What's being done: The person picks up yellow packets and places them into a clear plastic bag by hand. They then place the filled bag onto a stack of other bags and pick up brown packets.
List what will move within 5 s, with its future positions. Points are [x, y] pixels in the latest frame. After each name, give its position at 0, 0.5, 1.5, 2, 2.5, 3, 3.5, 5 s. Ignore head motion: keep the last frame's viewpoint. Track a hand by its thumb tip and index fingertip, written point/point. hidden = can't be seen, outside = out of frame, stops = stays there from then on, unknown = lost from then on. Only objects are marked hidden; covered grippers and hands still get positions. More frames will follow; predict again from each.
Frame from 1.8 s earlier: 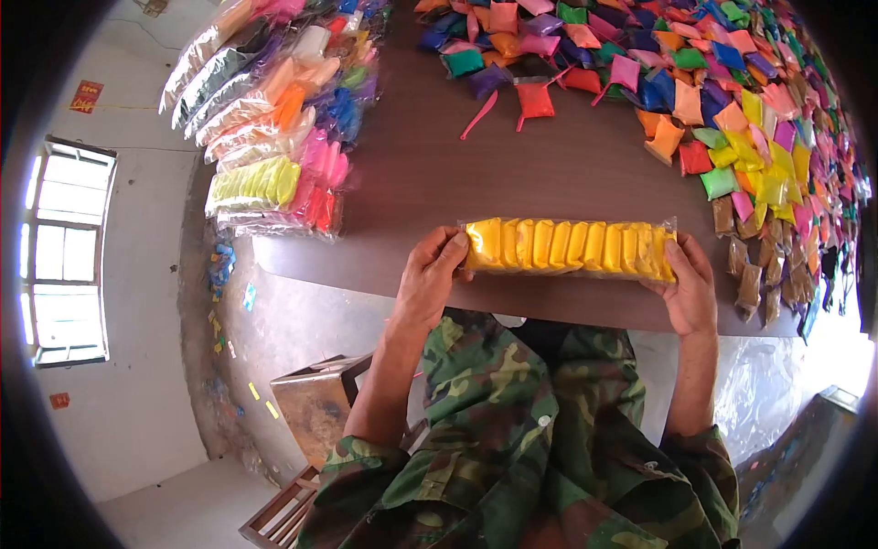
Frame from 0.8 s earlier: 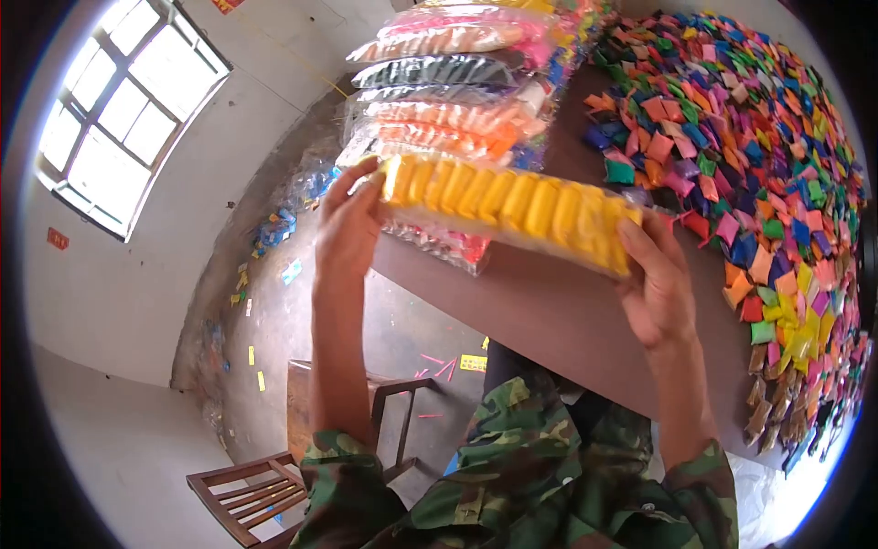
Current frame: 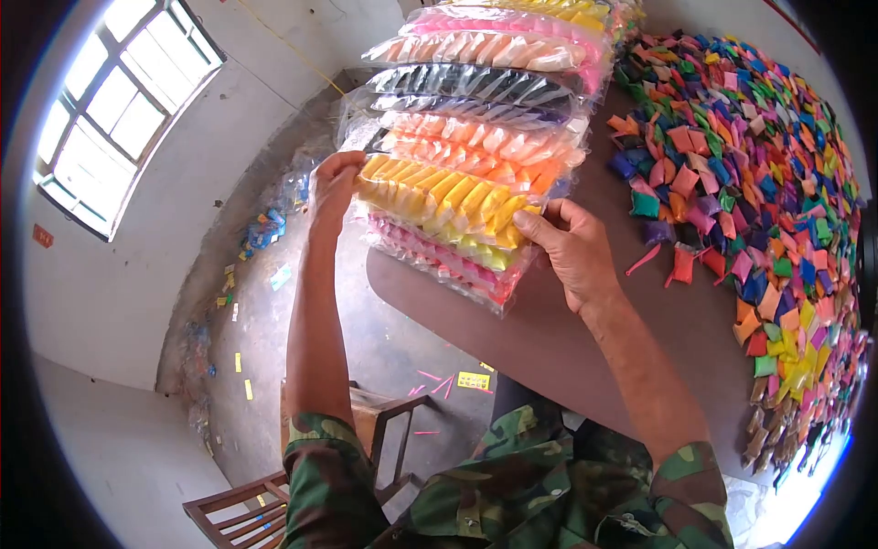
left hand: [354, 165]/[363, 154] [346, 160]/[352, 151] [372, 171]/[377, 159] [415, 193]/[408, 160] [420, 200]/[415, 164] [397, 202]/[387, 174] [401, 203]/[389, 177] [520, 352]/[508, 330]
right hand: [517, 213]/[522, 214] [517, 214]/[524, 222] [511, 217]/[517, 219] [511, 237]/[538, 191] [489, 268]/[476, 221] [494, 268]/[477, 227] [495, 271]/[478, 233] [690, 423]/[700, 411]

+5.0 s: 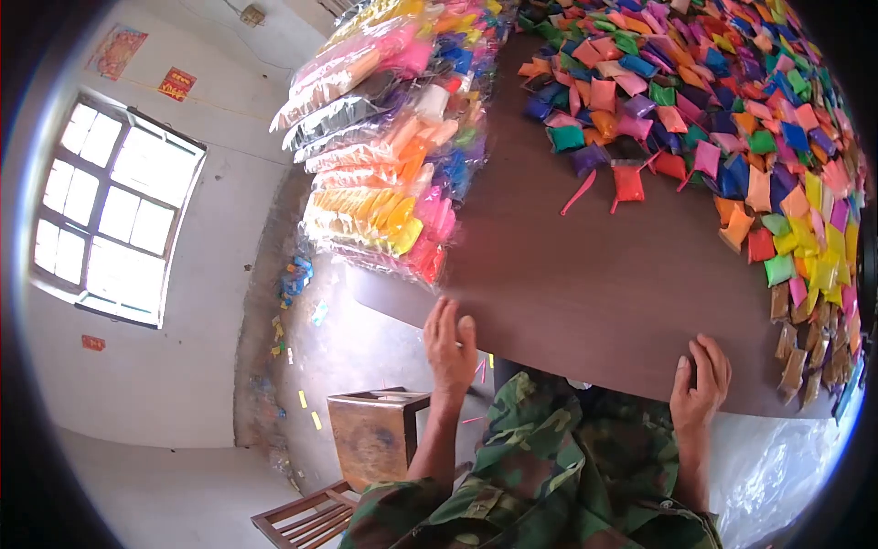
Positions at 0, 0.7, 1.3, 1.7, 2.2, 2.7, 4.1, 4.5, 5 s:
small brown packet: [793, 371] [793, 371] [793, 371] [793, 371] [793, 371] [793, 371] [757, 331] [765, 347] [742, 344]
left hand: [468, 321]/[452, 302] [514, 314]/[503, 295] [512, 313]/[499, 294] [585, 328]/[577, 299] [611, 334]/[609, 303] [614, 330]/[615, 301] [769, 321]/[762, 318] [780, 337]/[776, 329] [756, 339]/[754, 332]
right hand: [688, 362]/[696, 345] [689, 359]/[695, 349] [690, 358]/[697, 351] [689, 360]/[696, 352] [692, 361]/[699, 355] [693, 373]/[703, 366] [765, 392]/[762, 393] [768, 357]/[770, 339] [747, 357]/[745, 342]

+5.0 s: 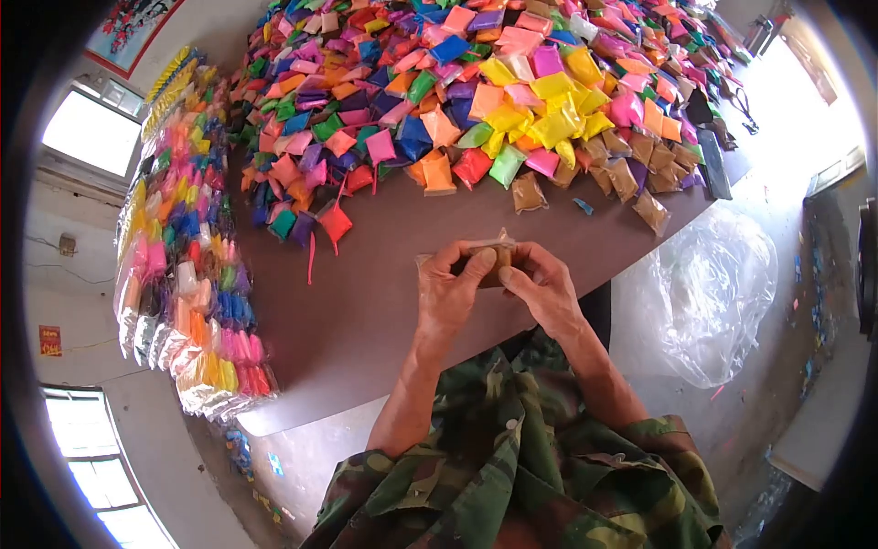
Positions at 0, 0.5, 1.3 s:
small brown packet: [491, 264] [475, 301] [464, 311]
left hand: [489, 253]/[491, 246] [471, 297]/[474, 293] [460, 306]/[458, 300]
right hand: [502, 270]/[498, 258] [482, 313]/[480, 308] [465, 322]/[471, 321]

